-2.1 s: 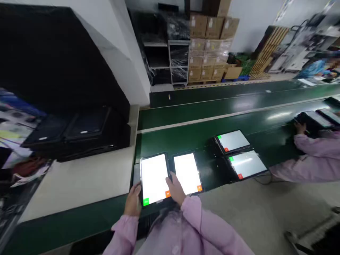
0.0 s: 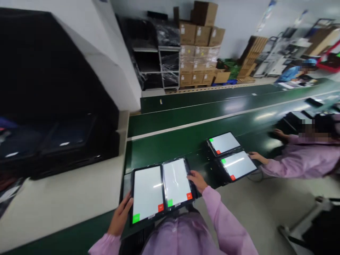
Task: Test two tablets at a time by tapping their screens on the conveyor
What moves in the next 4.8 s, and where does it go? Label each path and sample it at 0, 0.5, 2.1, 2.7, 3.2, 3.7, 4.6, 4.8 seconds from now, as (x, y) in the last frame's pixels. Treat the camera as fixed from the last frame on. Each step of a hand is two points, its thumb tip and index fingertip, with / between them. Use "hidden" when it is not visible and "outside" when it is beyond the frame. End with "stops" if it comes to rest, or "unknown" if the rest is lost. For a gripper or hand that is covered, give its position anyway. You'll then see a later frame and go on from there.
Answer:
black tablet with white test screen: (148, 193) (213, 140) (258, 124) (258, 124) (258, 124) (258, 124) hidden hidden
black tablet with white test screen: (177, 182) (239, 169) (271, 140) (271, 140) (271, 140) hidden hidden hidden
black tablet with road wallpaper: hidden hidden hidden (147, 186) (144, 189) (147, 190) (151, 195) (150, 195)
left hand: (134, 198)/(132, 190) (189, 138)/(186, 135) (229, 155)/(227, 160) (158, 170)/(154, 164) (159, 167)/(157, 163) (128, 193)/(139, 194) (136, 174)/(141, 172) (139, 200)/(135, 191)
right hand: (187, 176)/(188, 173) (247, 181)/(245, 180) (232, 182)/(229, 185) (190, 168)/(191, 164) (188, 167)/(189, 162) (202, 183)/(196, 183) (202, 187)/(196, 189) (197, 192)/(200, 184)

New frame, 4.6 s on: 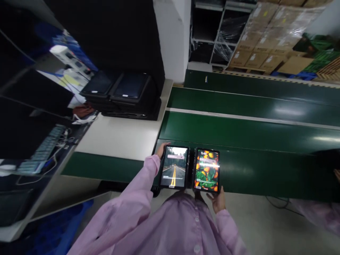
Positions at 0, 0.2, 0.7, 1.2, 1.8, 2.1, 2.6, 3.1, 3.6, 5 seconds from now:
left hand: (168, 143)/(171, 143) (166, 166)/(164, 157) (165, 171)/(162, 163) (164, 184)/(160, 173) (165, 176)/(161, 169) (166, 174)/(161, 169) (165, 176)/(160, 170) (180, 185)/(181, 174) (180, 181)/(180, 171) (208, 172)/(212, 165)
right hand: (223, 185)/(214, 182) (217, 187)/(221, 180) (213, 181)/(219, 171) unknown

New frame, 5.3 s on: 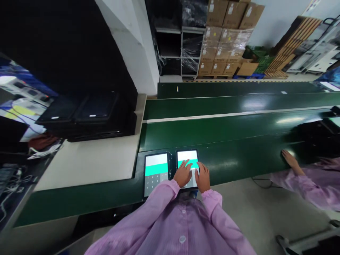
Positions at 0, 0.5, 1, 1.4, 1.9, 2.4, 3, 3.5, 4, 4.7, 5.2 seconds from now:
left hand: (191, 171)/(195, 164) (186, 171)/(191, 164) (179, 180)/(184, 171) (171, 180)/(174, 171) (156, 180)/(158, 171) (161, 177)/(164, 167) (147, 185)/(150, 174) (150, 186)/(152, 176) (148, 183)/(145, 176) (146, 173)/(144, 167) (149, 163)/(148, 165)
right hand: (197, 170)/(196, 163) (198, 170)/(197, 164) (189, 176)/(188, 168) (194, 171)/(194, 164) (185, 174)/(185, 166) (168, 173)/(164, 167) (165, 180)/(161, 173) (165, 175)/(162, 167) (165, 176)/(161, 169) (191, 165)/(191, 159) (201, 169)/(201, 166)

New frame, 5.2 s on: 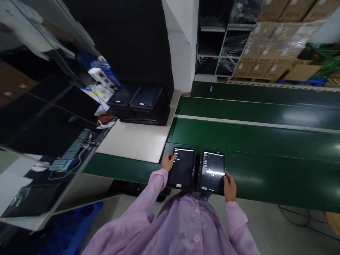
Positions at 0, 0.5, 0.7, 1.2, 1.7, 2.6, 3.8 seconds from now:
left hand: (175, 155)/(173, 157) (169, 165)/(170, 166) (169, 166)/(170, 166) (174, 167)/(171, 167) (174, 158)/(173, 152) (172, 161)/(171, 157) (194, 153)/(193, 145)
right hand: (225, 176)/(224, 174) (226, 178)/(225, 174) (226, 178)/(225, 174) (221, 176)/(224, 174) (214, 169)/(218, 163) (205, 170)/(204, 163) (195, 175)/(195, 170)

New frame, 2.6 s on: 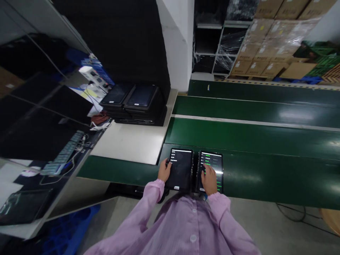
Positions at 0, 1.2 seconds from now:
left hand: (170, 162)/(169, 158) (191, 154)/(191, 145)
right hand: (203, 171)/(202, 164) (193, 176)/(193, 171)

